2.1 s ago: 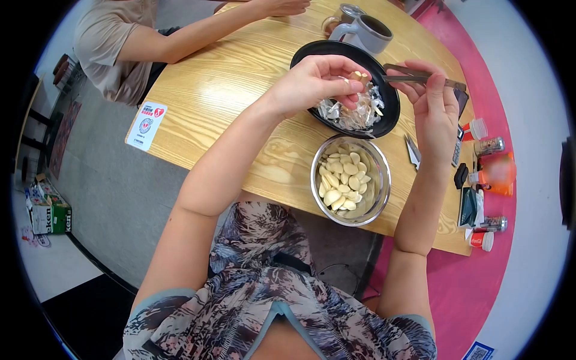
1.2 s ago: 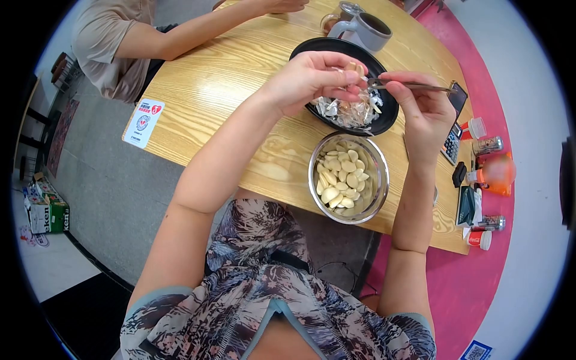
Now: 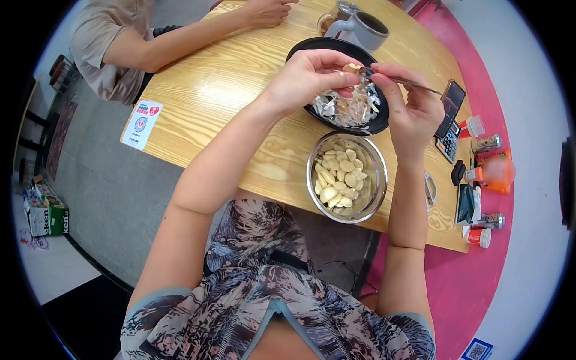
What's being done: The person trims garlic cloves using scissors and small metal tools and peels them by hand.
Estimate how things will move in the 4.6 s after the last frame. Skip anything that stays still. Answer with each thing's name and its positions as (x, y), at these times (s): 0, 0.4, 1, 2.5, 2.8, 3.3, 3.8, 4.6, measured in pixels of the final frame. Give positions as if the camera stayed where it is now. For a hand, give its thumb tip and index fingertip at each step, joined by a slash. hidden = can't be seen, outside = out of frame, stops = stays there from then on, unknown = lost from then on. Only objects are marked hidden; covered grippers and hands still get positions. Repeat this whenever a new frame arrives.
metal tweezers: (401, 80) (410, 88) (408, 82) (401, 82) (373, 112) (409, 78) (424, 73) (405, 75)
garlic clove: (353, 68) (349, 59) (347, 58) (348, 59) (339, 47) (350, 59) (350, 60) (355, 69)
left hand: (357, 78)/(362, 70) (347, 63)/(352, 58) (350, 65)/(357, 55) (348, 64)/(354, 59) (338, 51)/(343, 51) (355, 69)/(356, 62) (358, 73)/(352, 66) (357, 83)/(356, 72)
right hand: (376, 79)/(380, 69) (394, 85)/(398, 79) (385, 80)/(391, 70) (378, 74)/(383, 68) (351, 91)/(361, 86) (390, 75)/(395, 66) (412, 65)/(414, 54) (384, 73)/(390, 63)

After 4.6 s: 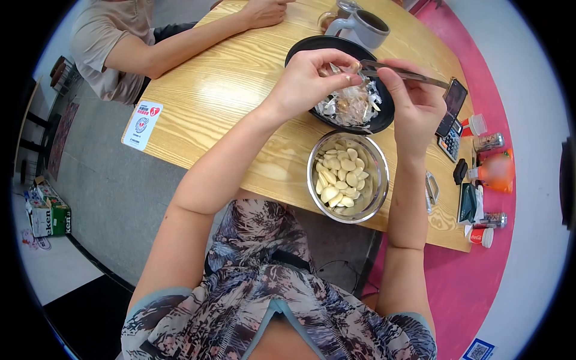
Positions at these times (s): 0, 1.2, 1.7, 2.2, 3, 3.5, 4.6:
metal tweezers: (405, 74) (413, 83) (417, 81) (408, 85) (405, 93) (417, 78) (415, 84)
garlic clove: (355, 67) (350, 57) (369, 99) hidden hidden hidden hidden
slender garlic clove: hidden hidden hidden (344, 70) (358, 76) (360, 75) (363, 76)
left hand: (357, 82)/(356, 70) (349, 62)/(356, 59) (364, 105)/(369, 96) (355, 72)/(365, 62) (361, 80)/(372, 77) (360, 82)/(366, 76) (356, 71)/(366, 68)
right hand: (384, 72)/(390, 61) (396, 81)/(400, 73) (399, 76)/(404, 67) (392, 82)/(397, 71) (385, 86)/(390, 77) (411, 74)/(408, 67) (399, 78)/(405, 69)

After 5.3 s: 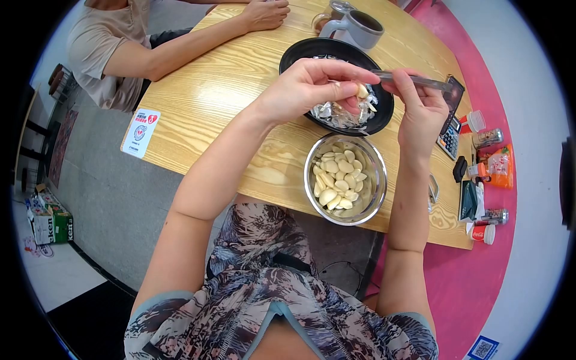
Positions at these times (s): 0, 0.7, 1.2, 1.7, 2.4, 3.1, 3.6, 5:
metal tweezers: (414, 80) (406, 80) (401, 89) (405, 80) (394, 81) (400, 81) (395, 79) (427, 77)
slender garlic clove: (361, 91) (355, 70) (354, 73) (342, 59) (349, 64) (341, 61) (347, 64) (342, 70)
left hand: (357, 90)/(372, 79) (344, 67)/(358, 72) (345, 69)/(356, 72) (336, 57)/(353, 56) (347, 66)/(358, 61) (338, 57)/(346, 54) (343, 63)/(350, 60) (348, 70)/(353, 71)
right hand: (401, 72)/(400, 68) (386, 77)/(392, 64) (380, 85)/(386, 76) (387, 78)/(389, 71) (375, 77)/(380, 66) (384, 79)/(391, 70) (380, 75)/(386, 67) (419, 67)/(418, 62)

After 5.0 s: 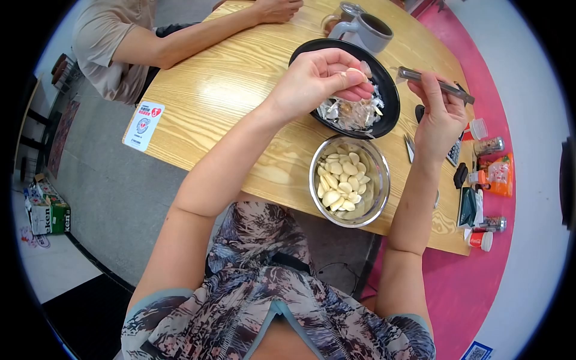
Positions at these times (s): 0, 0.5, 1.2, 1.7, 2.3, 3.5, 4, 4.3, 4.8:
metal tweezers: (436, 85) (409, 88) (415, 91) (422, 90) (413, 89) (425, 101) (411, 93) (410, 94) (415, 95)
slender garlic clove: (354, 73) (357, 77) (361, 82) (364, 92) (365, 89) (368, 81) (360, 67) (365, 77) (367, 81)
left hand: (359, 73)/(364, 74) (361, 77)/(366, 76) (364, 83)/(368, 83) (367, 94)/(375, 88) (363, 93)/(372, 85) (364, 89)/(378, 76) (359, 66)/(373, 68) (364, 78)/(376, 79) (367, 88)/(375, 83)
right hand: (429, 75)/(428, 69) (389, 86)/(395, 78) (400, 88)/(403, 80) (406, 85)/(409, 79) (395, 87)/(400, 79) (412, 92)/(417, 89) (393, 90)/(398, 83) (395, 93)/(400, 85) (400, 93)/(408, 79)

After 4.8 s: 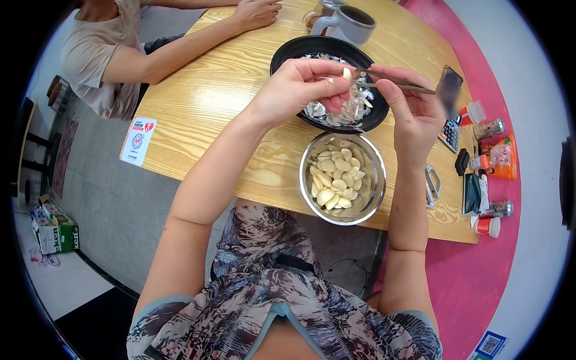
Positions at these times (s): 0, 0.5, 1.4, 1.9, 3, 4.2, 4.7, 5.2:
metal tweezers: (396, 83) (402, 84) (398, 89) (397, 88) (383, 86) (406, 88) stops
whole garlic bulb: hidden hidden hidden hidden hidden hidden (341, 86) (347, 73)
left hand: (346, 82)/(355, 75) (343, 77)/(355, 76) (339, 67)/(355, 69) (339, 67)/(355, 71) (322, 83)/(320, 76) (350, 80)/(350, 76) (320, 63)/(317, 60) (329, 49)/(324, 55)
right hand: (380, 83)/(388, 67) (381, 84)/(386, 69) (372, 86)/(378, 75) (370, 85)/(376, 71) (367, 90)/(370, 87) (388, 89)/(388, 83) stops

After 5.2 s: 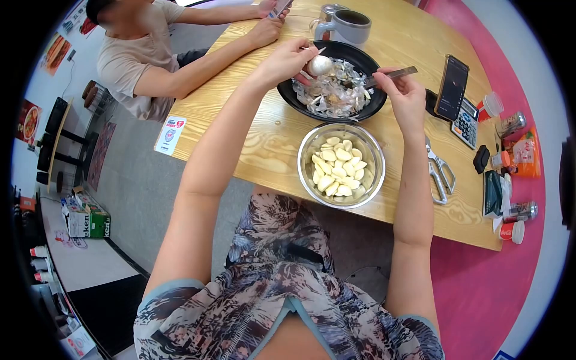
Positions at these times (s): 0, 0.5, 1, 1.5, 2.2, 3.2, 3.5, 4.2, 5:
metal tweezers: (392, 76) (393, 75) (397, 75) (402, 74) (404, 74) stops
whole garlic bulb: (319, 66) (303, 72) (342, 78) (349, 92) stops
left hand: (319, 50)/(319, 56) (312, 64)/(311, 60) (346, 64)/(343, 63) (323, 101)/(328, 92) (324, 77)/(333, 68) (315, 69)/(322, 66) (311, 82)/(318, 77) (324, 78)/(327, 68) (334, 72)/(332, 69)
right hand: (379, 76)/(379, 72) (380, 72)/(381, 68) (384, 72)/(384, 69) (388, 71)/(389, 68) (391, 71)/(391, 67) stops

